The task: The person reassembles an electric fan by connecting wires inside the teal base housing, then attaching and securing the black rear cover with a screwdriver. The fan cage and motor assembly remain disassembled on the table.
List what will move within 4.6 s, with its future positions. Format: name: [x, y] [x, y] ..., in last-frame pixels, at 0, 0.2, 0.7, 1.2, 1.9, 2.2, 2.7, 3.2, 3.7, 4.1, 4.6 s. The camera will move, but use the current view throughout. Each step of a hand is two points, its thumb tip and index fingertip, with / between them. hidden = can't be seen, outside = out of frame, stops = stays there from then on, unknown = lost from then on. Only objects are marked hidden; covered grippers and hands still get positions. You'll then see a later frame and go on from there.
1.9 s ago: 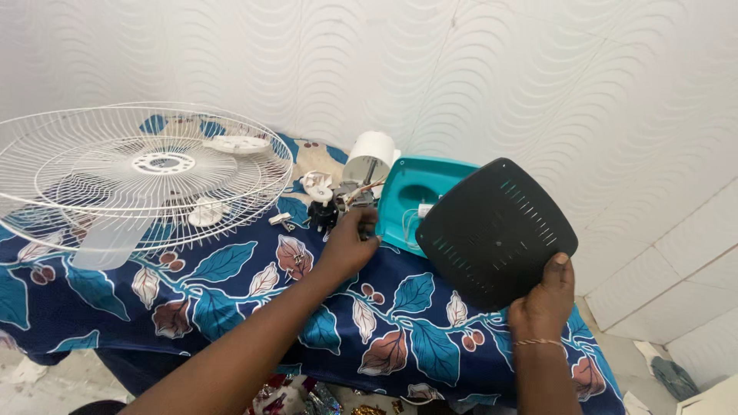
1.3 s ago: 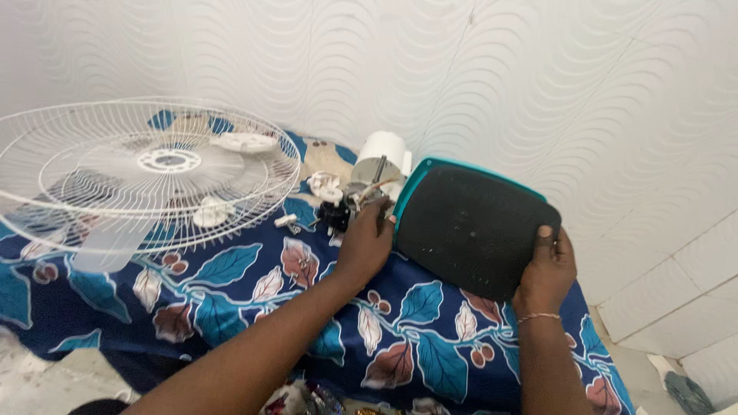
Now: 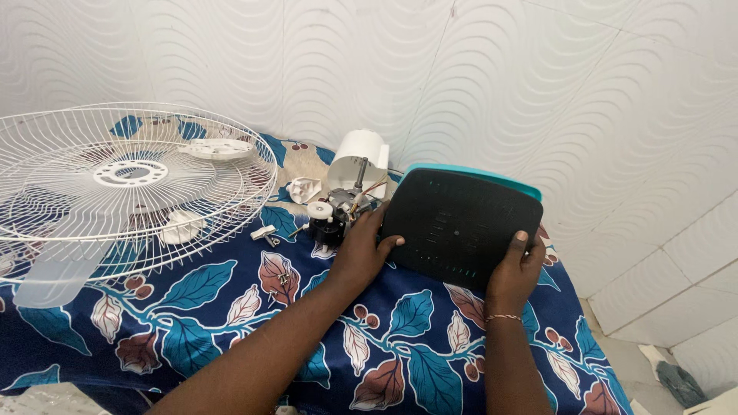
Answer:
black vented base cover: [461, 228] [466, 229] [461, 229] [460, 229] [457, 233] [463, 227] [452, 206] [456, 217] [458, 222] [454, 223] [454, 238]
teal fan base housing: [473, 172] [474, 171] [468, 173] [456, 167] [469, 175] [476, 169] hidden hidden hidden hidden [463, 178]
left hand: [402, 240]/[388, 199] [406, 243]/[388, 200] [401, 246]/[389, 207] [398, 245]/[390, 204] [396, 243]/[387, 200] [402, 241]/[395, 208] [394, 221]/[389, 200] [395, 223]/[391, 204] [396, 231]/[392, 206] [400, 240]/[391, 207] [401, 245]/[390, 212]
right hand: [523, 230]/[523, 227] [530, 232]/[536, 223] [524, 233]/[544, 216] [524, 235]/[544, 218] [522, 235]/[527, 213] [532, 228]/[535, 207] [529, 201]/[533, 189] [525, 262]/[509, 247] [514, 263]/[508, 250] [508, 263]/[505, 248] [518, 265]/[505, 253]

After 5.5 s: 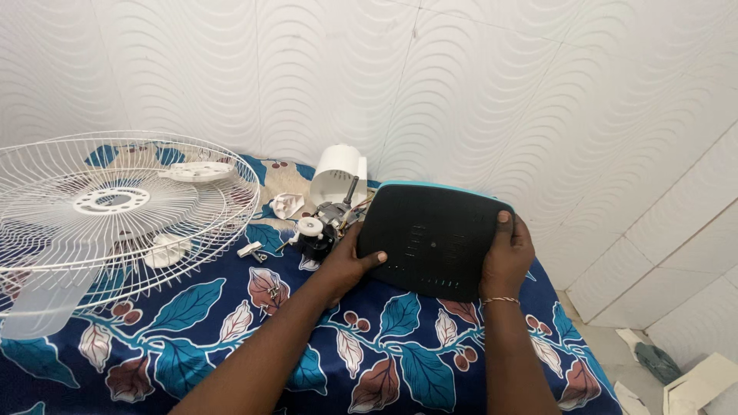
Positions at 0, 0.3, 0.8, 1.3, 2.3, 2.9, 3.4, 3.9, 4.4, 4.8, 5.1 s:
black vented base cover: [434, 242] [431, 242] [434, 241] [436, 239] [434, 237] [433, 233] [445, 234] [446, 232] [449, 235] [451, 234] [456, 232]
small silver screw: hidden hidden hidden hidden hidden [268, 283] [390, 189] hidden hidden hidden [384, 190]
left hand: [388, 256]/[376, 222] [385, 228]/[372, 201] [382, 220]/[374, 200] [393, 206]/[381, 186] [388, 211]/[376, 190] [388, 208]/[373, 186] [388, 215]/[372, 189] [387, 215]/[368, 178] [391, 219]/[363, 171] stops
right hand: [504, 210]/[500, 207] [499, 211]/[498, 208] [498, 211]/[498, 206] [505, 208]/[501, 206] [282, 284]/[267, 274] [262, 282]/[263, 275] [385, 197]/[389, 196] [378, 197]/[383, 201] [380, 193]/[385, 199] [379, 195]/[391, 199] [391, 197]/[403, 196]

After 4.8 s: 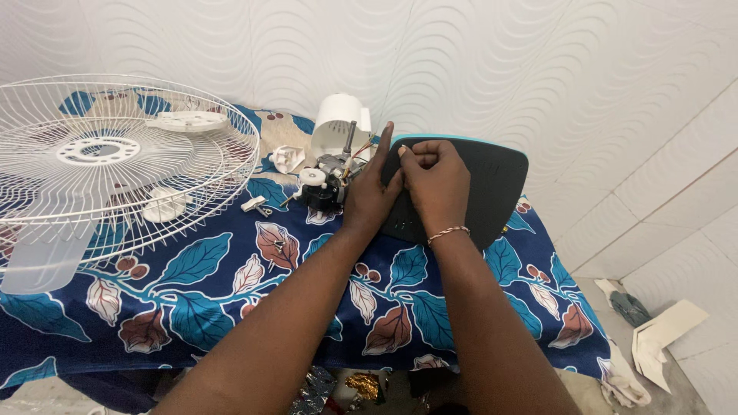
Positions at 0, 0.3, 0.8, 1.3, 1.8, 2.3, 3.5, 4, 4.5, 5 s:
black vented base cover: [473, 191] [479, 190] [450, 195] [447, 193] [446, 193] [439, 194] [475, 181] [473, 186] [473, 187] [482, 190]
yellow-handled screwdriver: [504, 229] [504, 229] [503, 233] [503, 236] [532, 203] [444, 167] [435, 183] [439, 177] stops
left hand: [407, 176]/[385, 122] [410, 170]/[385, 123] [410, 167]/[365, 122] [407, 166]/[363, 120] [408, 166]/[373, 121] [408, 166]/[390, 128] [413, 165]/[398, 134] stops
right hand: [402, 149]/[413, 153] [416, 151]/[428, 150] [507, 226]/[516, 214] [497, 238]/[502, 231] [548, 194]/[548, 192] [441, 172]/[454, 163] [426, 182]/[433, 167] [428, 174]/[436, 163] stops

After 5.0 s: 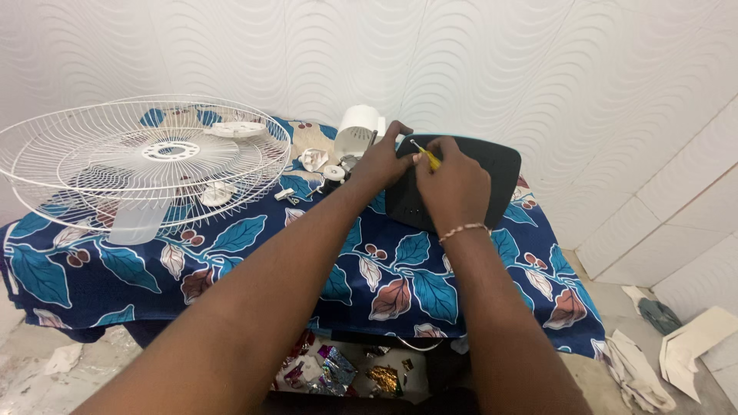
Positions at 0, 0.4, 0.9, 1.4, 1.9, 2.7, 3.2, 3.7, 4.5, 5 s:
teal fan base housing: [457, 136] [416, 134] hidden hidden hidden hidden hidden hidden hidden [464, 138]
yellow-handled screwdriver: [428, 156] [420, 142] hidden hidden hidden hidden hidden hidden hidden [418, 149]
right hand: [420, 156]/[432, 153] [426, 146]/[436, 147] [421, 142]/[426, 140] [420, 148]/[426, 144] [412, 143]/[428, 138] [421, 142]/[426, 139] [420, 148]/[431, 140] [426, 144]/[438, 140] [419, 160]/[434, 146] [414, 157]/[439, 159]

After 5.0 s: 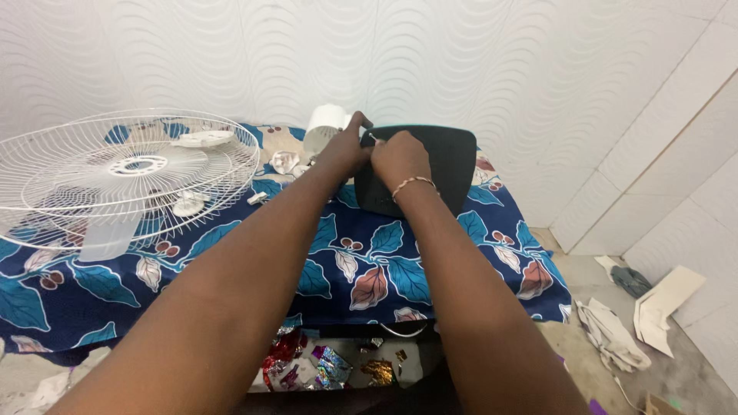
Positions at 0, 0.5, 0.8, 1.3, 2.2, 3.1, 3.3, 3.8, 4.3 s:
right hand: [372, 147]/[397, 147] [376, 143]/[392, 154] [373, 149]/[391, 150] [371, 140]/[382, 153] [376, 137]/[384, 147] [378, 138]/[391, 144] [371, 141]/[390, 139] [371, 143]/[386, 150] [370, 143]/[388, 144]

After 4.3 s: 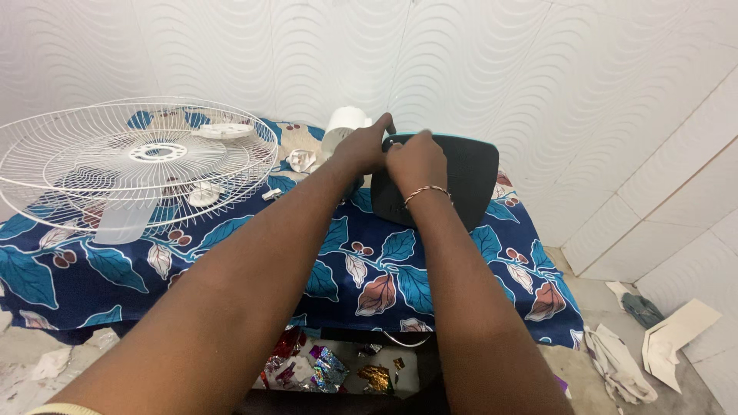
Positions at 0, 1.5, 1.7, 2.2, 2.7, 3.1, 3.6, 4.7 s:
black vented base cover: [457, 179] [453, 177] [453, 177] [436, 179] [433, 178] [430, 173] [430, 172] [436, 153]
teal fan base housing: [452, 135] [443, 131] [444, 130] [443, 129] [440, 128] [438, 123] [439, 122] hidden
yellow-handled screwdriver: [394, 144] [396, 149] [395, 149] [493, 202] [488, 208] stops
left hand: [396, 155]/[389, 132] [393, 159]/[387, 131] [395, 158]/[387, 131] [396, 160]/[387, 129] [395, 158]/[386, 127] [390, 150]/[382, 121] [414, 196]/[403, 183] [441, 195]/[443, 191]
right hand: [395, 146]/[413, 148] [396, 152]/[398, 161] [396, 153]/[392, 162] [476, 191]/[481, 183] [466, 207]/[470, 204] [465, 206]/[468, 204] [466, 204]/[473, 207] [461, 198]/[464, 205]

